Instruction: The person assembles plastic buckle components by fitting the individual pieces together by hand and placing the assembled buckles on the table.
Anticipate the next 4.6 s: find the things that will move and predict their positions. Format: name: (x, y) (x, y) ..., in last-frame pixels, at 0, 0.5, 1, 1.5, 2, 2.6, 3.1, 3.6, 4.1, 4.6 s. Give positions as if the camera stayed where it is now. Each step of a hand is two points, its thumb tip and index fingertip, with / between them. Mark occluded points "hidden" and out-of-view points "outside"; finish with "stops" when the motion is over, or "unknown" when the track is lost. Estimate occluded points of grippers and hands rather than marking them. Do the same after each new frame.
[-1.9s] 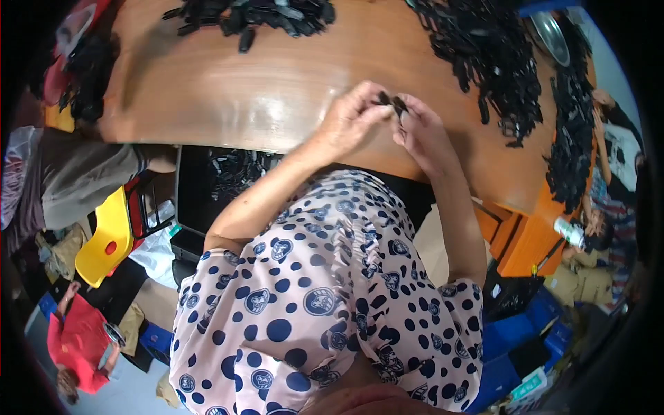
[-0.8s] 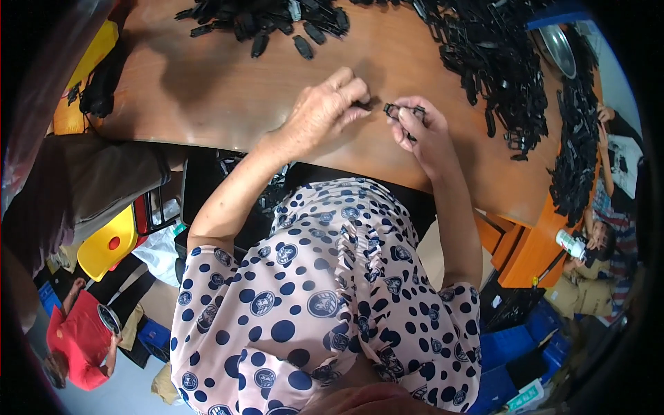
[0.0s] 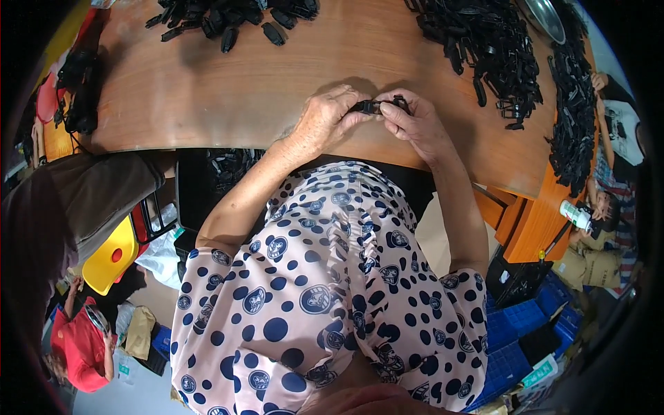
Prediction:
black buckle frame: (400, 104) (403, 108) (386, 112) (368, 118) (383, 116) (378, 114) (374, 113) (382, 115) (351, 123) hidden
black buckle insert: (364, 107) (366, 111) (381, 99) hidden hidden hidden hidden hidden hidden hidden
black buckle insert: (273, 34) (273, 34) (273, 34) (273, 34) (267, 36) (312, 67) (361, 110) (371, 104) (343, 117) hidden
left hand: (369, 119)/(366, 100) (367, 120)/(365, 105) (380, 112)/(378, 103) (325, 67)/(338, 69) (278, 43)/(263, 27) (359, 105)/(359, 83) (364, 125)/(367, 103) (371, 120)/(372, 104) (354, 126)/(359, 120) (236, 167)/(224, 156)
right hand: (384, 105)/(376, 104) (379, 109)/(380, 111) (391, 103)/(373, 105) (365, 93)/(350, 99) (382, 116)/(377, 108) (373, 100)/(375, 89) (380, 108)/(379, 110) (385, 95)/(371, 102) (356, 127)/(343, 139) (482, 92)/(491, 93)

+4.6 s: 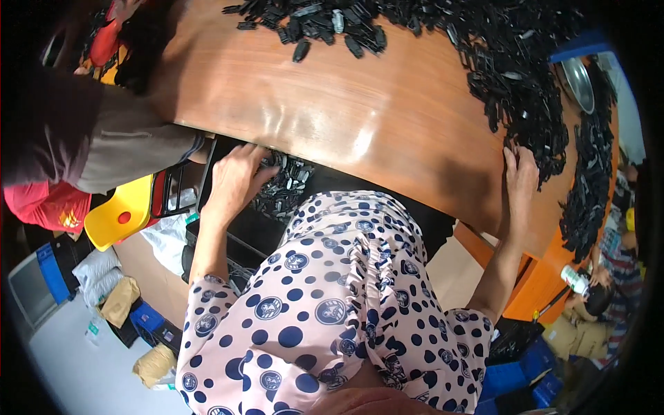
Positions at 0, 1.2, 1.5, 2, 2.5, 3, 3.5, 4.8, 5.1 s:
black buckle insert: hidden hidden hidden hidden hidden (364, 79) (391, 120) (403, 137) (406, 151)
black buckle frame: hidden hidden hidden hidden hidden (494, 122) (408, 121) (418, 143) (415, 155)
left hand: (274, 170)/(265, 157) (397, 141)/(401, 124) (397, 153)/(402, 139) (405, 123)/(413, 123) (360, 49)/(336, 41) (363, 83)/(353, 75) (391, 130)/(389, 116) (403, 149)/(403, 131) (407, 160)/(410, 144)
right hand: (509, 150)/(516, 151) (419, 139)/(417, 140) (414, 148)/(415, 147) (410, 132)/(390, 133) (490, 129)/(498, 116) (492, 124)/(489, 116) (409, 123)/(405, 120) (423, 144)/(416, 146) (418, 157)/(419, 171)

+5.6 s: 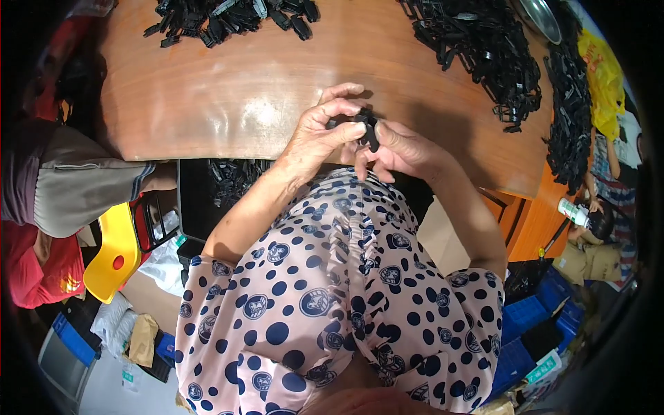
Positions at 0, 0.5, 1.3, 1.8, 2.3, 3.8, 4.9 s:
black buckle insert: (364, 121) (261, 175) hidden hidden hidden hidden hidden
black buckle frame: (371, 136) (266, 176) hidden hidden hidden hidden hidden
black buckle insert: hidden hidden (306, 23) (366, 82) (373, 102) hidden hidden
black buckle frame: hidden hidden (432, 73) (391, 86) (389, 106) hidden hidden
black buckle insert: hidden hidden (312, 8) (312, 8) (312, 8) (328, 17) (389, 89)
black buckle frame: hidden hidden hidden hidden hidden (437, 51) (407, 91)
left hand: (362, 128)/(365, 116) (276, 181)/(271, 169) (304, 26)/(292, 24) (364, 97)/(365, 75) (370, 113)/(371, 93) (319, 18)/(321, 7) (390, 98)/(394, 80)
right hand: (374, 124)/(346, 131) (387, 103)/(388, 85) (434, 72)/(439, 75) (402, 91)/(396, 81) (396, 105)/(396, 102) (439, 50)/(441, 44) (416, 91)/(409, 85)

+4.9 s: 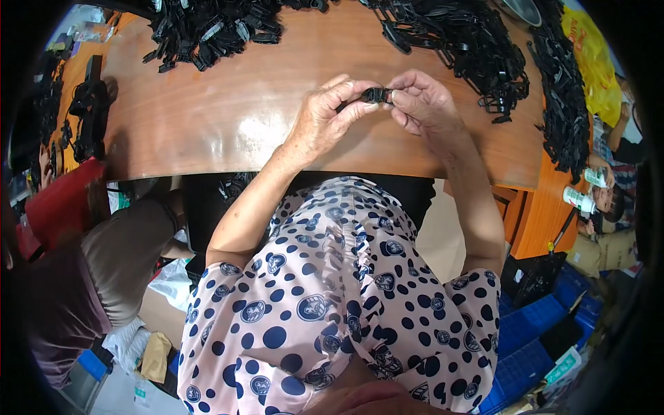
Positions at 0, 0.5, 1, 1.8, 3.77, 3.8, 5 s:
black buckle insert: (370, 95) (363, 116) (357, 98) hidden hidden hidden hidden
black buckle frame: (387, 95) (373, 116) (368, 109) hidden hidden hidden hidden
black buckle insert: (266, 38) (266, 38) (266, 38) (275, 47) (349, 125) (346, 128) hidden
left hand: (372, 104)/(375, 86) (364, 127)/(361, 110) (356, 107)/(361, 94) (274, 51)/(272, 42) (351, 135)/(348, 118) (351, 137)/(347, 121) (208, 173)/(202, 158)
right hand: (395, 94)/(389, 90) (377, 117)/(377, 117) (379, 96)/(338, 114) (408, 59)/(414, 47) (367, 123)/(369, 122) (366, 125)/(369, 124) (324, 142)/(320, 123)

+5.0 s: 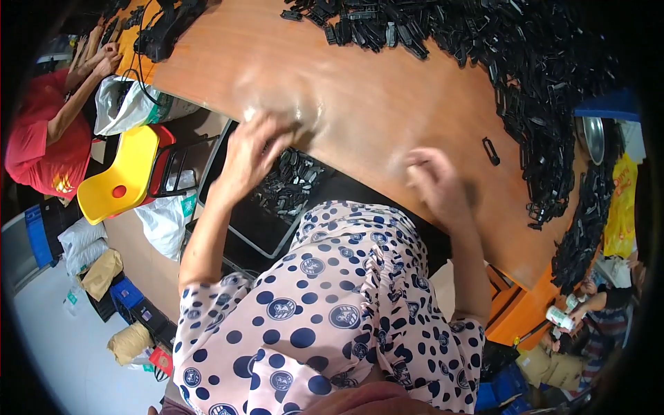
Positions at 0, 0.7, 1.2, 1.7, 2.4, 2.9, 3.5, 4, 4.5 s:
black buckle frame: (491, 151) (480, 151) (478, 151) (476, 162) (461, 168) (458, 170) (449, 179) (453, 182) (388, 116)
black buckle insert: hidden hidden hidden hidden (421, 124) (444, 158) (441, 174) (449, 172) (388, 114)
bunch of black buckle inserts: (322, 12) outside (396, 46) (433, 78) stops
left hand: (291, 141)/(292, 124) (308, 3)/outside (379, 41)/(369, 17) (378, 81)/(380, 64) (416, 131)/(420, 122) (439, 167)/(445, 157) (436, 183)/(443, 168) (444, 186)/(449, 171) (404, 119)/(404, 116)
right hand: (409, 174)/(411, 155) (479, 152)/(486, 148) (478, 151)/(482, 147) (482, 160)/(477, 149) (467, 169)/(459, 162) (465, 171)/(456, 162) (454, 181)/(448, 181) (458, 175)/(429, 171) (475, 117)/(474, 113)

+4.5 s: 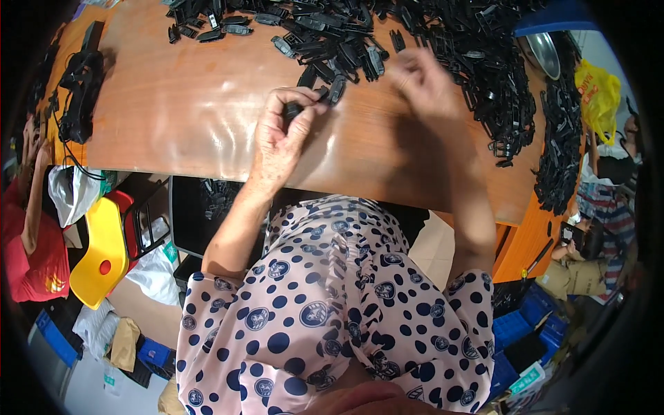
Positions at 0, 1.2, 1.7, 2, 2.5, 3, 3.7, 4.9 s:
black buckle frame: (293, 112) (298, 140) (335, 132) (350, 143) hidden hidden hidden hidden
black buckle insert: (293, 109) (298, 138) (335, 132) (350, 143) hidden hidden hidden hidden
black buckle insert: (320, 94) (321, 106) (364, 124) (381, 135) (374, 149) (377, 169) (312, 111) (338, 139)
black buckle frame: hidden (436, 100) (436, 112) (408, 140) (387, 153) (386, 172) (314, 115) (339, 140)
black buckle insert: (336, 90) (336, 90) (336, 90) (336, 90) (336, 90) (336, 90) (336, 90) (373, 141)
black buckle frame: hidden (444, 89) (444, 89) (444, 89) (444, 89) (444, 89) (444, 89) (393, 146)
left hand: (312, 108)/(311, 103) (313, 110)/(321, 95) (362, 134)/(362, 118) (377, 150)/(376, 130) (377, 164)/(379, 144) (382, 182)/(383, 167) (331, 111)/(328, 104) (367, 149)/(368, 130)
right hand: (396, 72)/(395, 67) (434, 102)/(431, 88) (431, 121)/(431, 111) (416, 141)/(414, 132) (387, 155)/(390, 150) (387, 171)/(381, 173) (401, 128)/(401, 115) (396, 140)/(386, 136)

